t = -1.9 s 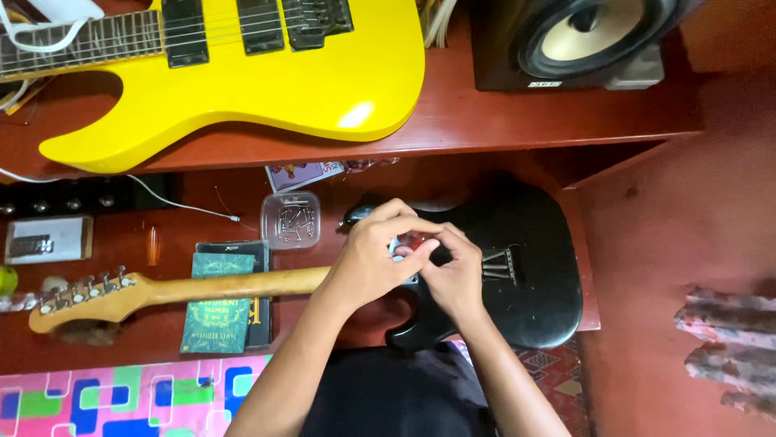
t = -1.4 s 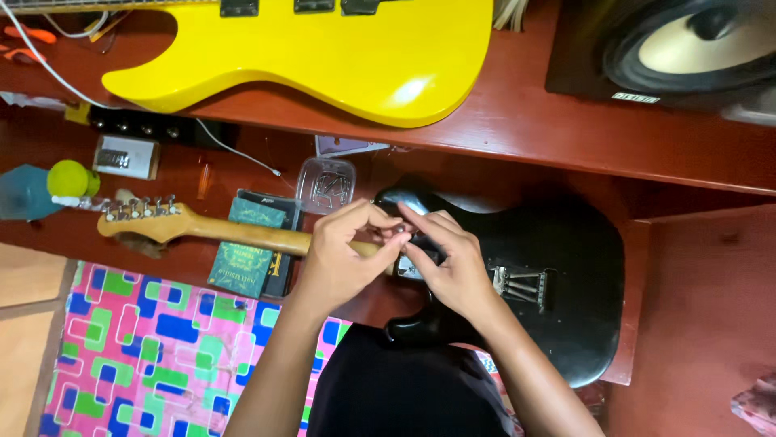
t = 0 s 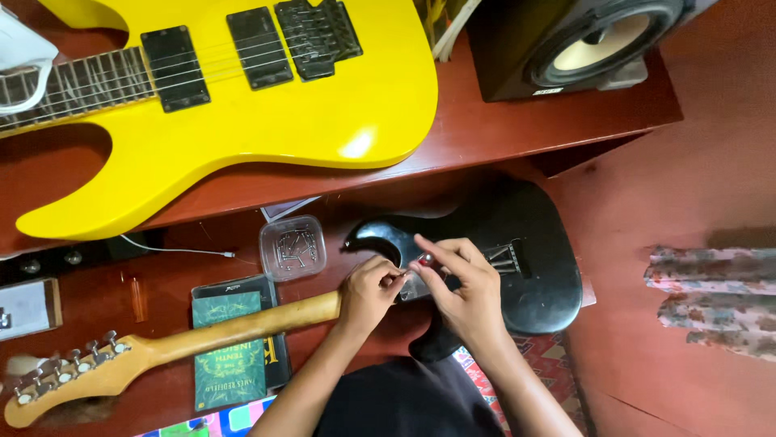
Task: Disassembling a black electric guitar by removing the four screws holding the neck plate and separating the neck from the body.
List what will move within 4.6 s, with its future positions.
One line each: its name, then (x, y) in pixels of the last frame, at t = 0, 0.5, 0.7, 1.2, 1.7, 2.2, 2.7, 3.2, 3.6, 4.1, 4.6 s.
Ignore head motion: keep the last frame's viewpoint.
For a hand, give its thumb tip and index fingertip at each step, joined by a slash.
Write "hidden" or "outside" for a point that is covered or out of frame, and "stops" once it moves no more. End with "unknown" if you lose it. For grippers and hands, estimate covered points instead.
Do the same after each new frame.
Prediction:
red-handled screwdriver: (422, 262) (412, 253) (410, 261) (428, 262) (451, 253) (473, 247) (484, 279) (464, 275) (447, 257) (452, 261) (447, 256)
left hand: (404, 275)/(399, 277) (409, 283)/(407, 278) (402, 278)/(403, 277) (404, 278)/(403, 277) (407, 277)/(400, 278) (300, 251)/(291, 250) (411, 286)/(410, 273) (421, 274)/(420, 273) (443, 262)/(458, 249) (455, 266)/(466, 251) (457, 260)/(449, 252)
right hand: (415, 267)/(415, 241) (413, 254)/(411, 222) (408, 262)/(400, 239) (414, 267)/(413, 253) (450, 251)/(448, 242) (468, 241)/(465, 227) (485, 267)/(478, 273) (464, 266)/(459, 272) (446, 259)/(464, 241) (451, 267)/(455, 262) (438, 262)/(432, 253)

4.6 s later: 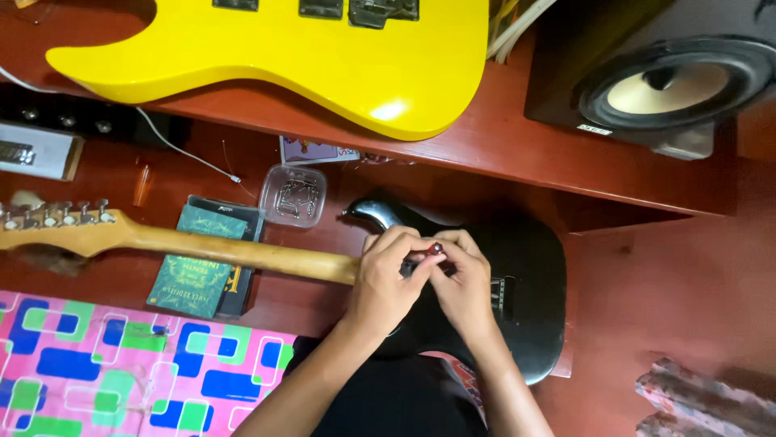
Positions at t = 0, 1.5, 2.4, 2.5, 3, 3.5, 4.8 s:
red-handled screwdriver: (432, 251) (449, 254) (428, 238) (435, 239) (441, 242) (432, 242) (421, 239)
left hand: (439, 258)/(434, 247) (447, 255)/(460, 251) (439, 254)/(435, 239) (446, 255)/(443, 240) (460, 254)/(447, 241) (449, 245)/(439, 234) (439, 240)/(431, 231)
right hand: (421, 256)/(419, 244) (439, 260)/(462, 239) (419, 261)/(443, 240) (426, 250)/(445, 246) (432, 251)/(448, 230) (425, 250)/(425, 243) (423, 253)/(430, 225)

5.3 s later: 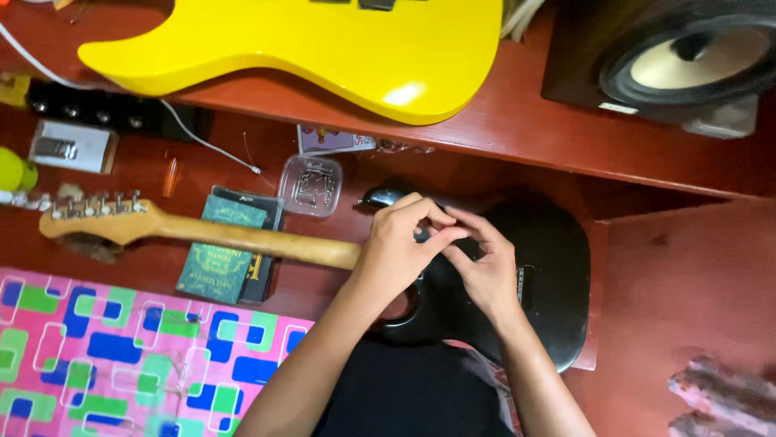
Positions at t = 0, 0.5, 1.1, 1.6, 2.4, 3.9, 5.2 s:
red-handled screwdriver: (436, 226) (444, 225) (448, 228) (445, 236) (447, 234) (444, 237) (434, 256)
left hand: (458, 232)/(450, 223) (451, 233)/(462, 221) (455, 238)/(455, 228) (443, 236)/(462, 235) (452, 242)/(458, 233) (461, 248)/(464, 234) (439, 278)/(433, 265)
right hand: (437, 245)/(447, 211) (439, 237)/(445, 234) (441, 241)/(446, 231) (440, 245)/(453, 237) (446, 248)/(454, 236) (445, 247)/(449, 225) (431, 265)/(445, 247)

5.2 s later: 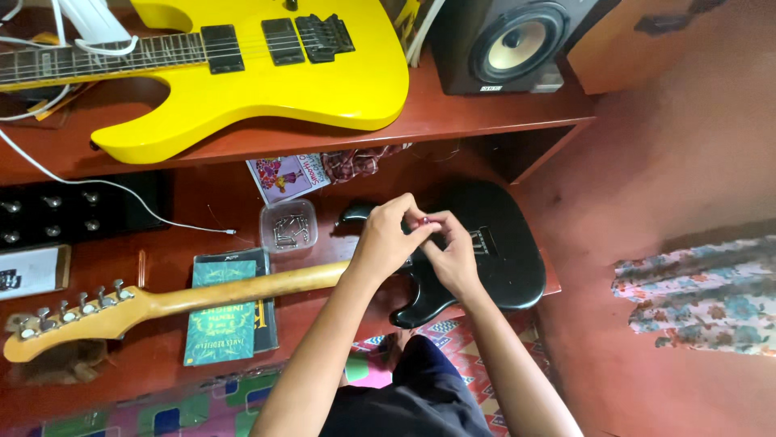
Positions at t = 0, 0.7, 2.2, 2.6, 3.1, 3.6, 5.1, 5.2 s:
red-handled screwdriver: (421, 222) (419, 202) (434, 199) (425, 206) (414, 206) (420, 207) (424, 200) (425, 196)
left hand: (433, 229)/(425, 221) (429, 203)/(429, 189) (448, 196)/(451, 179) (436, 208)/(441, 185) (421, 206)/(424, 190) (426, 205)/(432, 192) (439, 200)/(433, 176) (436, 196)/(436, 182)
right hand: (418, 237)/(424, 217) (417, 219)/(417, 197) (425, 213)/(425, 196) (423, 222)/(426, 207) (419, 218)/(422, 197) (426, 221)/(432, 198) (418, 215)/(418, 201) (423, 213)/(421, 186)

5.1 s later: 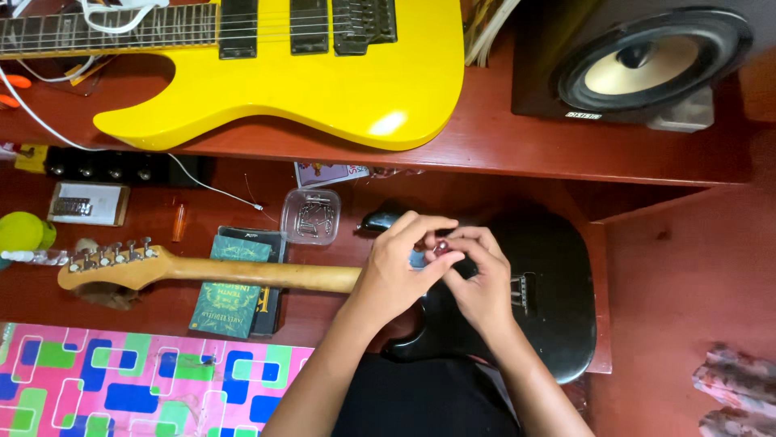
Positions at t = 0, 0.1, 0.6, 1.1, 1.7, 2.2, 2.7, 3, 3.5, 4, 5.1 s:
red-handled screwdriver: (440, 249) (443, 245) (442, 244) (444, 248) (464, 258) (477, 258) (502, 244) (444, 287) (418, 295) (400, 288) (397, 273)
left hand: (453, 260)/(453, 230) (450, 255)/(455, 238) (453, 251)/(448, 237) (452, 258)/(448, 237) (423, 280)/(430, 263) (433, 274)/(436, 270) (348, 241)/(348, 239) (319, 230)/(320, 229) (322, 228)/(327, 225) (378, 286)/(386, 281) (397, 280)/(409, 268)
right hand: (434, 258)/(438, 243) (442, 257)/(447, 226) (442, 261)/(453, 229) (433, 270)/(447, 246) (465, 263)/(461, 236) (477, 268)/(469, 243) (498, 244)/(492, 235) (441, 285)/(442, 279) (415, 290)/(422, 288) (396, 284)/(403, 283) (409, 280)/(409, 282)

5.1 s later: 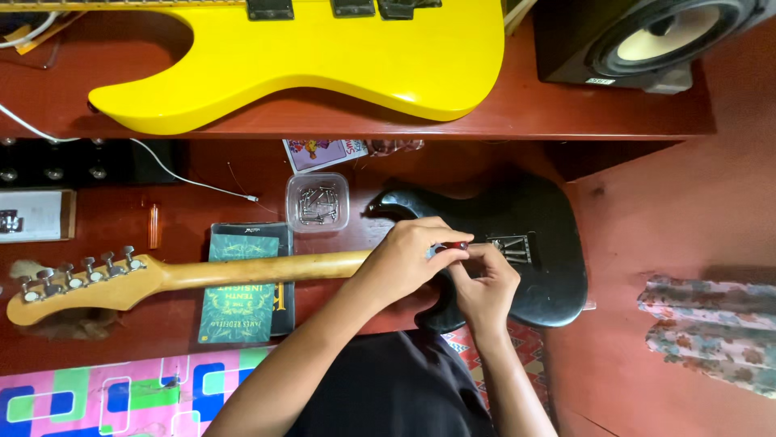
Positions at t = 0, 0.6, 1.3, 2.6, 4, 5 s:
red-handled screwdriver: (451, 246) (458, 256) (463, 263) (458, 261) (448, 249) (450, 252)
left hand: (463, 252)/(472, 239) (474, 259)/(475, 242) (420, 274)/(424, 252) (475, 268)/(484, 256) (463, 255)/(456, 247) (450, 258)/(456, 249)
right hand: (455, 253)/(457, 254) (458, 260)/(457, 251) (456, 265)/(460, 256) (452, 268)/(464, 262) (448, 264)/(453, 245) (442, 264)/(460, 237)

